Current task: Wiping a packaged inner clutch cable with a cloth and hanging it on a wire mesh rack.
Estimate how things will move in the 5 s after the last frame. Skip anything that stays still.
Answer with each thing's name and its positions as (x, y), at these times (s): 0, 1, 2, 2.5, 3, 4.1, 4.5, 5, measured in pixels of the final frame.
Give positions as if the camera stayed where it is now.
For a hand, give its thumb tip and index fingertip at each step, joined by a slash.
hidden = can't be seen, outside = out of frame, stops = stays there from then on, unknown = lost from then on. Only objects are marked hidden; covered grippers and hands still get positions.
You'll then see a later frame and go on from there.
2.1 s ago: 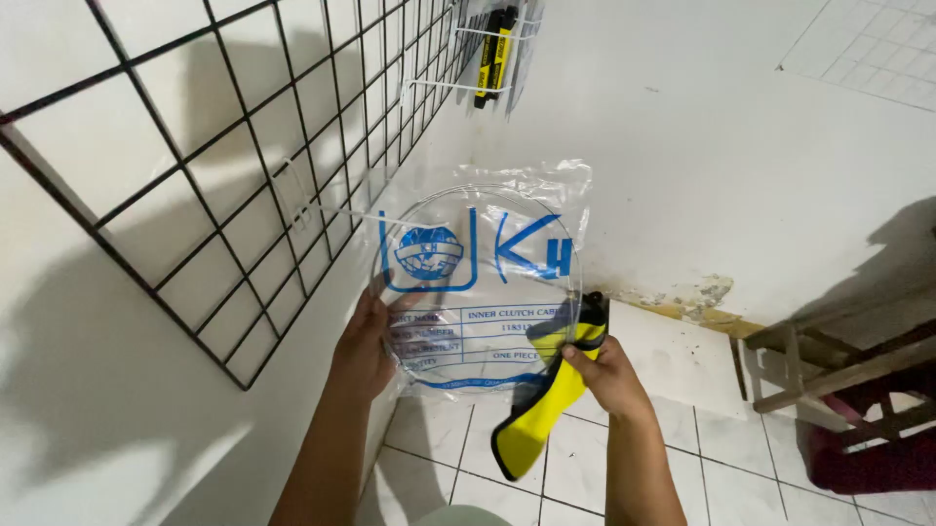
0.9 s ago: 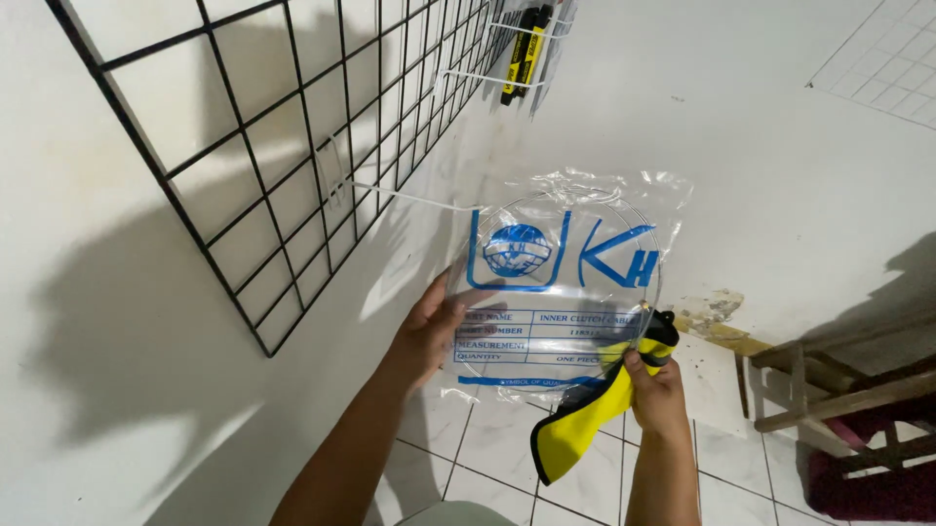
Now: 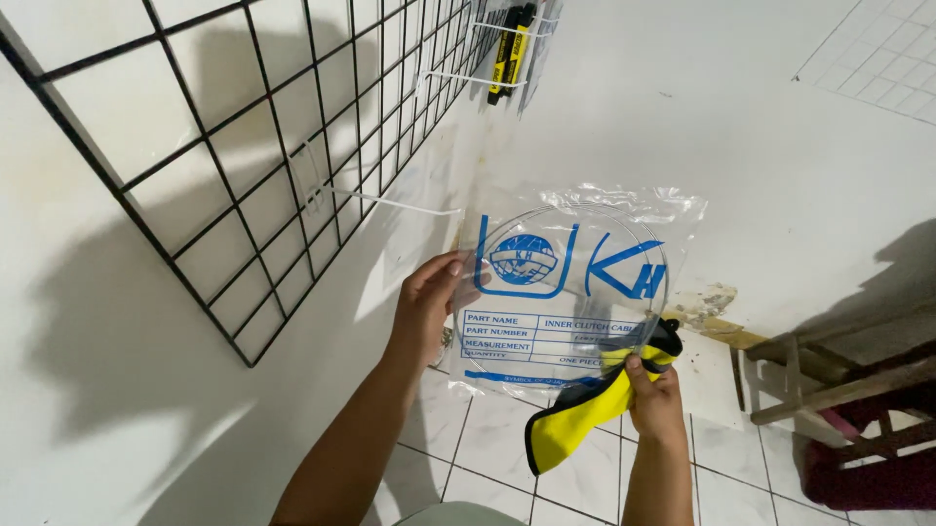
clutch cable in clear plastic bag with blue print: (567, 295) (513, 280) (522, 282) (521, 291) (524, 289) (535, 302) (516, 306) (524, 314)
yellow and gray cloth: (600, 397) (713, 401) (459, 356) (459, 365) (482, 355) (475, 346) (509, 336) (489, 345)
left hand: (459, 270)/(469, 253) (436, 286)/(450, 260) (410, 283)/(462, 265) (429, 298)/(483, 281) (444, 312)/(459, 314) (451, 362)/(449, 329) (459, 365)/(463, 313) (444, 373)/(447, 326)
right hand: (636, 359)/(628, 352) (745, 420)/(760, 382) (434, 390)/(439, 335) (431, 393)/(441, 344) (459, 359)/(458, 310) (455, 360)/(460, 304) (497, 328)/(509, 268) (482, 332)/(491, 277)

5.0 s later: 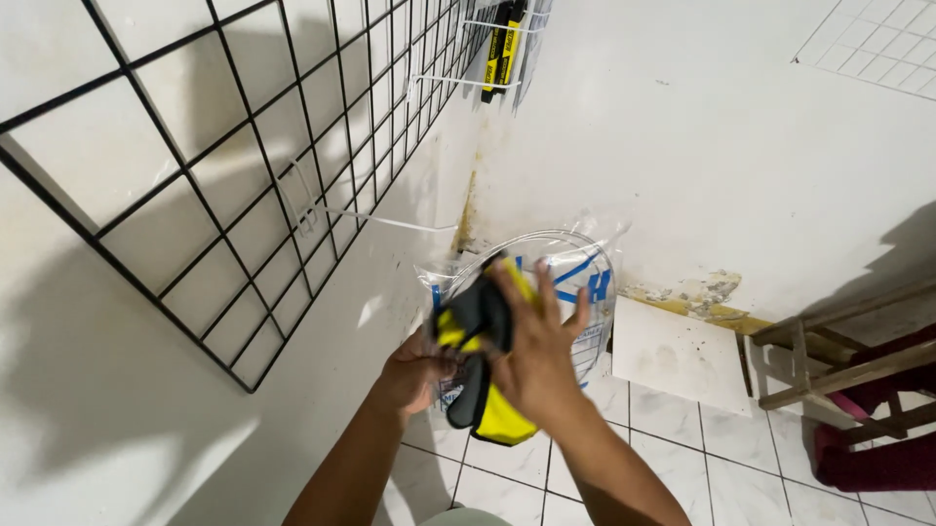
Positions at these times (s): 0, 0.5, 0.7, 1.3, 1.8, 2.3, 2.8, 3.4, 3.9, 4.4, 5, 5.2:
clutch cable in clear plastic bag with blue print: (526, 313) (490, 303) (520, 311) (516, 289) (504, 278) (488, 263) (480, 254) (467, 254) (459, 260) (451, 268) (502, 272) (496, 272)
yellow and gray cloth: (488, 351) (529, 366) (521, 354) (484, 368) (460, 376) (498, 381) (490, 381) (465, 393) (495, 368) (499, 405) (508, 353) (497, 348)
left hand: (447, 375)/(448, 328) (435, 351)/(435, 304) (468, 344)/(480, 301) (410, 297)/(475, 298) (395, 294)/(456, 277) (425, 290)/(429, 241) (419, 286)/(415, 242) (403, 287)/(395, 243) (382, 288)/(382, 246) (374, 293)/(379, 252) (426, 314)/(436, 268) (425, 318)/(435, 270)
right hand: (481, 337)/(488, 281) (539, 350)/(546, 311) (518, 331)/(521, 293) (461, 385)/(471, 319) (441, 405)/(446, 345) (499, 392)/(505, 341) (501, 397)/(504, 346) (493, 403)/(474, 350) (503, 388)/(504, 331) (546, 374)/(530, 344) (473, 382)/(467, 332) (441, 387)/(448, 332)

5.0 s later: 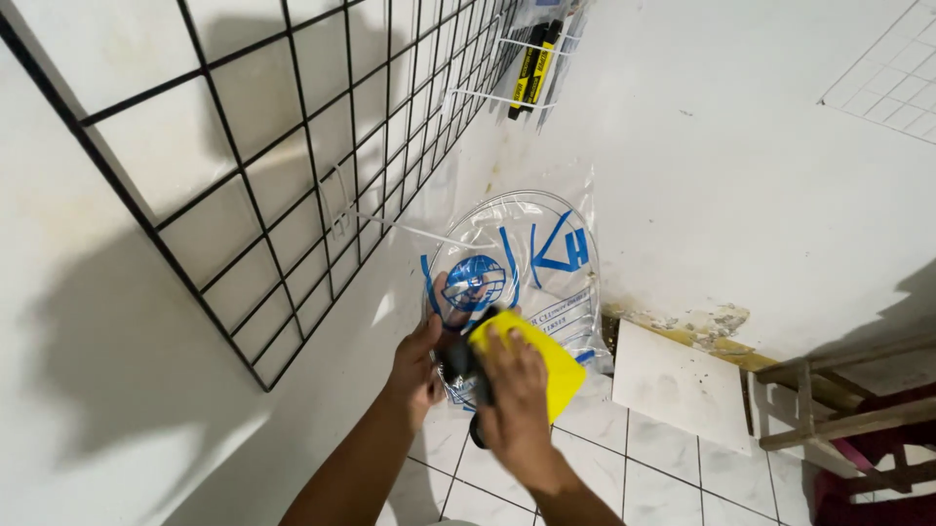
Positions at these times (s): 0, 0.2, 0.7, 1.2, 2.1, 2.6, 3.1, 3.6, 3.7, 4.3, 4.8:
clutch cable in clear plastic bag with blue print: (519, 286) (514, 286) (513, 285) (525, 300) (493, 291) (499, 319) (536, 339) (540, 346) (535, 347) (489, 304) (517, 313)
yellow and gray cloth: (519, 368) (509, 363) (527, 344) (542, 335) (516, 371) (567, 358) (596, 380) (608, 390) (611, 391) (527, 389) (667, 397)
left hand: (440, 322)/(452, 277) (439, 326)/(452, 278) (441, 326)/(452, 278) (443, 334)/(459, 295) (417, 320)/(425, 273) (425, 342)/(459, 310) (438, 295)/(455, 283) (431, 284)/(446, 280) (425, 279)/(442, 274) (518, 349)/(485, 282) (456, 315)/(456, 329)
right hand: (481, 395)/(480, 344) (449, 398)/(460, 343) (480, 367)/(493, 314) (475, 349)/(496, 286) (490, 400)/(509, 335) (581, 318)/(584, 300) (630, 348)/(616, 340) (640, 359)/(625, 352) (646, 356)/(629, 356) (503, 395)/(510, 385) (722, 397)/(720, 366)

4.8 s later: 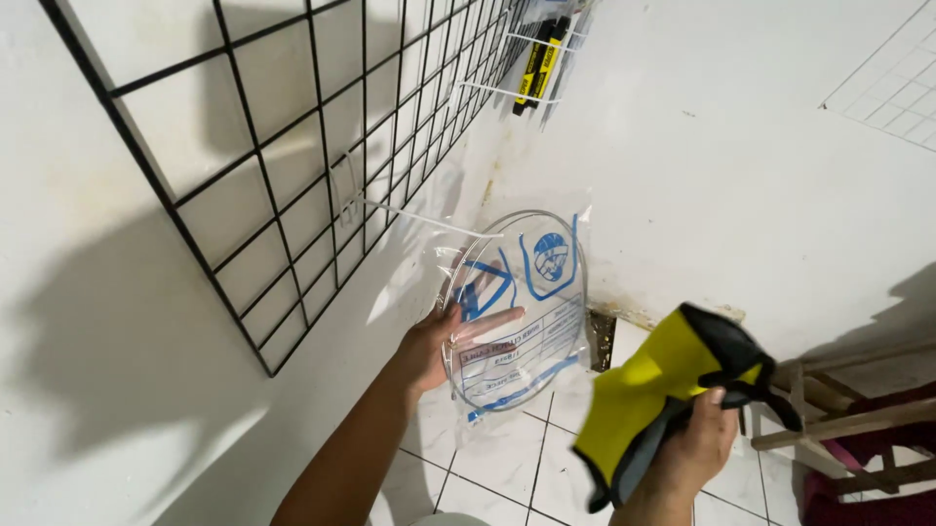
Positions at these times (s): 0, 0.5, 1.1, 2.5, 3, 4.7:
clutch cable in clear plastic bag with blue print: (518, 310) (536, 291) (531, 307) (526, 343) (541, 350) (505, 364)
yellow and gray cloth: (665, 394) (499, 371) (485, 384) (536, 375) (528, 372) (539, 353)
left hand: (457, 311)/(457, 325) (433, 306)/(479, 318) (434, 324)/(472, 326) (479, 386)/(473, 317) (479, 393)/(490, 358) (462, 403)/(472, 336)
right hand: (720, 394)/(718, 364) (446, 390)/(467, 333) (452, 413)/(462, 363) (527, 365)/(534, 311) (469, 372)/(481, 316) (487, 351)/(481, 306)

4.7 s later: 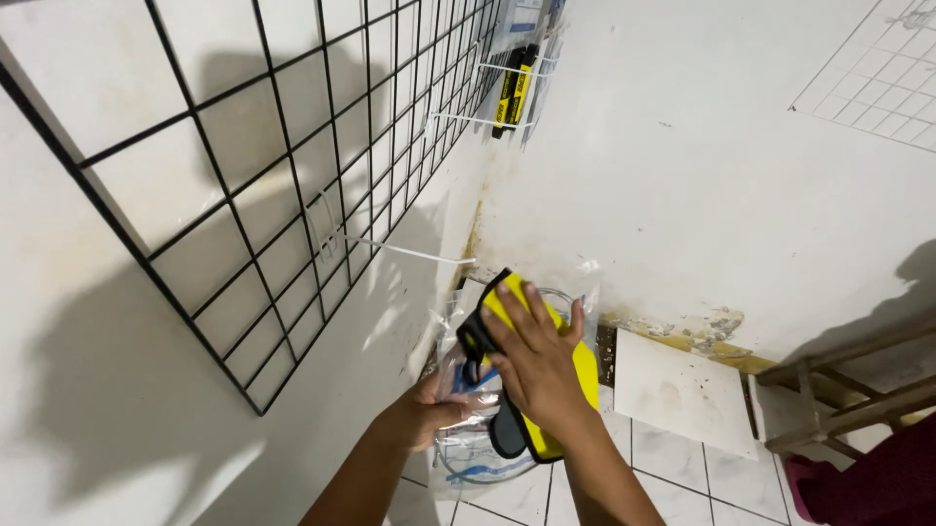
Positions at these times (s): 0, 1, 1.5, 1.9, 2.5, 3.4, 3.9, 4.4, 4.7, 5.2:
clutch cable in clear plastic bag with blue print: (505, 377) (479, 388) (487, 345) (518, 335) (503, 308) (494, 294) (496, 296) (500, 310) (515, 314) (520, 296)
yellow and gray cloth: (534, 362) (549, 395) (610, 399) (534, 374) (490, 413) (490, 420) (497, 422) (560, 381) (573, 393) (575, 389)
left hand: (464, 419)/(470, 351) (434, 393)/(442, 322) (408, 319)/(421, 284) (463, 310)/(481, 307) (434, 299)/(456, 259) (419, 289)/(435, 250) (414, 294)/(430, 257) (411, 303)/(431, 258) (419, 295)/(452, 277) (442, 315)/(454, 284)
right hand: (483, 364)/(473, 321) (565, 330)/(564, 315) (658, 351)/(660, 339) (516, 341)/(518, 305) (466, 423)/(449, 391) (495, 422)/(487, 387) (513, 414)/(510, 374) (604, 353)/(589, 349) (605, 357)/(604, 352) (626, 348)/(610, 341)

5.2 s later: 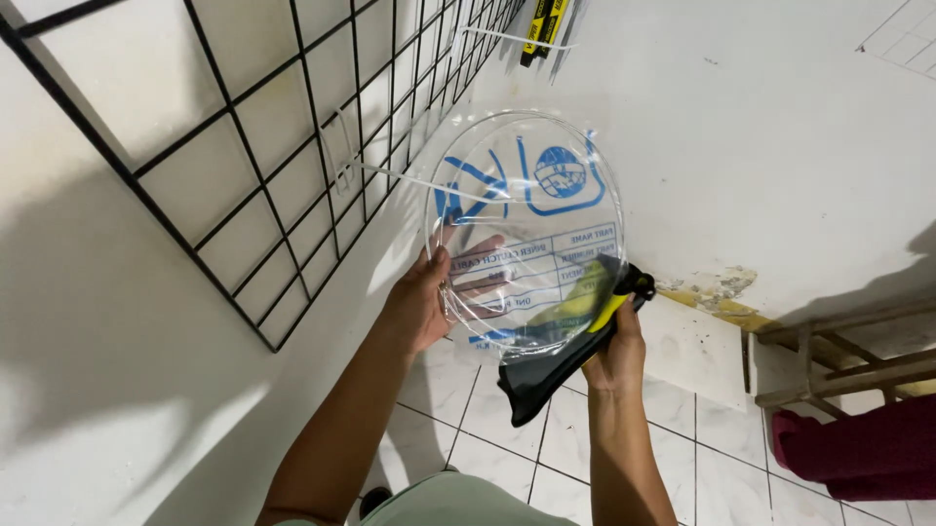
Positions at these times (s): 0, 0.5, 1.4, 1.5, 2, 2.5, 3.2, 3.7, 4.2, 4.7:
clutch cable in clear plastic bag with blue print: (526, 234) (523, 221) (511, 216) (510, 213) (512, 229) (507, 227) (488, 216) (507, 207) (492, 203) (505, 209)
yellow and gray cloth: (573, 333) (543, 332) (554, 324) (553, 322) (575, 335) (526, 334) (580, 321) (496, 352) (608, 327) (520, 361)
left hand: (442, 247)/(456, 216) (459, 251)/(472, 227) (446, 252)/(460, 216) (445, 250)/(455, 214) (447, 266)/(468, 246) (437, 260)/(461, 233) (419, 255)/(429, 212) (434, 269)/(451, 231) (402, 259)/(413, 215) (415, 262)/(420, 223)
right hand: (630, 296)/(615, 288) (542, 325)/(567, 307) (523, 336)/(511, 332) (530, 331)/(520, 327) (579, 309)/(593, 289) (515, 342)/(496, 335) (596, 309)/(591, 296) (491, 363)/(454, 334) (635, 305)/(655, 286) (557, 334)/(538, 322)

